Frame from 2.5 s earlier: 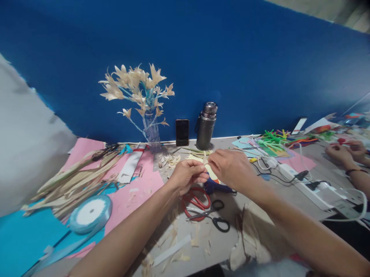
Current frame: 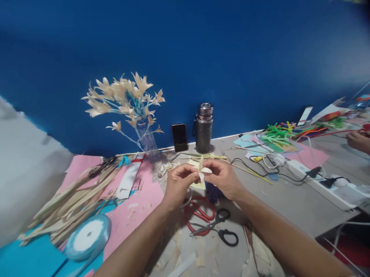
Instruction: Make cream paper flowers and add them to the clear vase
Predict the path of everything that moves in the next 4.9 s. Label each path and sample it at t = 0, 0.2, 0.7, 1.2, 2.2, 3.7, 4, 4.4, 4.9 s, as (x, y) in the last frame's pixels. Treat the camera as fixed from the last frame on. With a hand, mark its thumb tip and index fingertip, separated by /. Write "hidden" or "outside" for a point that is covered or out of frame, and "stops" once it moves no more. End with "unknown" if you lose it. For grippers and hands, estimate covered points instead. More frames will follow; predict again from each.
small cream paper flower: (202, 170) (205, 171) (207, 172) (204, 172) (204, 174) (187, 165) (183, 162) (179, 163) (168, 174)
left hand: (201, 175)/(198, 174) (204, 176)/(200, 174) (205, 177)/(201, 176) (202, 175)/(198, 174) (204, 178)/(200, 178) (191, 168)/(189, 170) (187, 166)/(185, 170) (183, 167)/(179, 170) (174, 175)/(172, 178)
right hand: (200, 176)/(201, 173) (202, 178)/(204, 174) (202, 178)/(204, 174) (210, 170)/(209, 173) (208, 174)/(212, 183) (208, 169)/(211, 178) (205, 174)/(208, 181) (202, 179)/(206, 185) (201, 182)/(205, 188)

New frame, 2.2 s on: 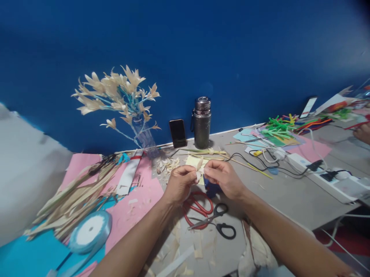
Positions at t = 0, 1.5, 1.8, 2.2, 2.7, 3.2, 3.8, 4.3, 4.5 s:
small cream paper flower: (200, 169) (184, 161) (180, 158) (175, 159) (164, 170) (168, 172) (150, 170) (145, 170) (147, 169)
left hand: (200, 174)/(197, 174) (188, 164)/(186, 165) (183, 162)/(182, 166) (179, 163)/(176, 166) (171, 171)/(168, 174) (172, 174)/(171, 175) (153, 171)/(153, 174) (150, 171)/(148, 176) (151, 171)/(150, 176)
right hand: (203, 169)/(209, 178) (205, 165)/(208, 173) (202, 169)/(205, 176) (200, 174)/(204, 181) (198, 178)/(202, 183) (199, 177)/(203, 180) (192, 154)/(194, 158) (178, 158)/(179, 158) (179, 160)/(177, 160)

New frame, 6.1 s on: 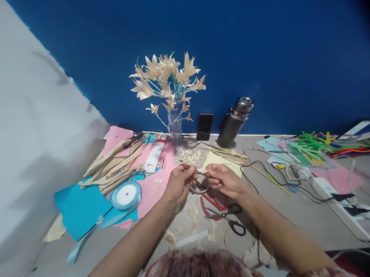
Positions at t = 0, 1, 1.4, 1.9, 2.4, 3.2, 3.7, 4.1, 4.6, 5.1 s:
small cream paper flower: (193, 168) (204, 182) (206, 185) (210, 183) (209, 181) (202, 173) (213, 153) (216, 151) (219, 148) (220, 152)
blue hot glue gun: (229, 187) (229, 187) (229, 187) (229, 187) (229, 187) (232, 185) (229, 185) (243, 182) (263, 169) (259, 174)
cream paper petal: (202, 170) (211, 185) (212, 189) (213, 185) (211, 184) hidden hidden hidden hidden hidden
left hand: (196, 168)/(191, 169) (209, 183)/(201, 181) (212, 186)/(203, 182) (212, 181)/(204, 181) (212, 179)/(205, 180) (207, 174)/(200, 173) (218, 156)/(210, 156) (220, 156)/(213, 153) (225, 156)/(217, 155) (227, 162)/(218, 159)
right hand: (208, 171)/(210, 174) (214, 190)/(215, 192) (217, 189)/(215, 192) (214, 185)/(210, 184) (212, 184)/(212, 182) (229, 190)/(228, 182) (235, 192)/(235, 186) (247, 189)/(244, 183) (271, 179)/(251, 179) (266, 185)/(249, 186)

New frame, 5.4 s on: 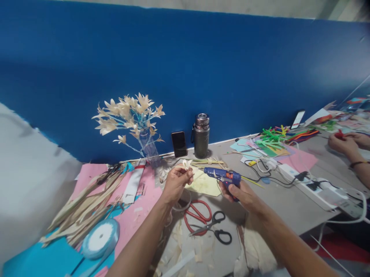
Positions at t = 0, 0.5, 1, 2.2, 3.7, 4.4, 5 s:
small cream paper flower: (187, 165) (188, 166) (188, 165) (187, 166) (183, 170) (185, 184) (190, 192)
blue hot glue gun: (224, 176) (224, 177) (226, 177) (225, 175) (212, 190) (209, 194) (204, 200)
left hand: (194, 173)/(187, 172) (195, 173)/(188, 174) (195, 173)/(189, 173) (194, 172)/(190, 171) (190, 179)/(185, 177) (192, 190)/(186, 190) (193, 196)/(190, 199)
right hand: (228, 185)/(221, 191) (228, 185)/(224, 193) (228, 185)/(227, 194) (227, 184)/(229, 195) (215, 197)/(217, 191) (198, 189)/(194, 189) (206, 185)/(205, 187)

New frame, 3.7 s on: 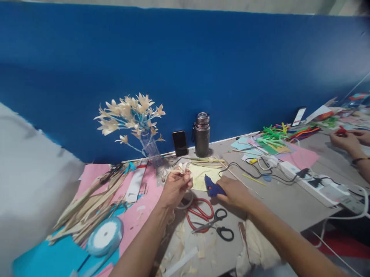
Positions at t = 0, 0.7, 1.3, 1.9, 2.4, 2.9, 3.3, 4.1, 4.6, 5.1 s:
small cream paper flower: (185, 168) (187, 182) (192, 190) (192, 188) (193, 188) (192, 188) (193, 188) (187, 190) (189, 192) (191, 195)
blue hot glue gun: (214, 188) (211, 190) (207, 194) stops
left hand: (192, 177)/(186, 176) (194, 188)/(188, 187) (195, 193)/(192, 196) (194, 196)/(191, 195) (195, 196)/(192, 194) (194, 196)/(192, 193) (194, 195)/(193, 195) (189, 196)/(187, 200) (189, 199)/(188, 202) (192, 200)/(190, 203)
right hand: (216, 195)/(219, 189) (199, 187)/(196, 187) (208, 182)/(207, 185) (197, 187)/(196, 188) (196, 186)/(194, 187) (197, 187)/(195, 190) (197, 187)/(195, 189) (199, 192)/(198, 193) (191, 196)/(191, 193) (195, 196)/(195, 196)

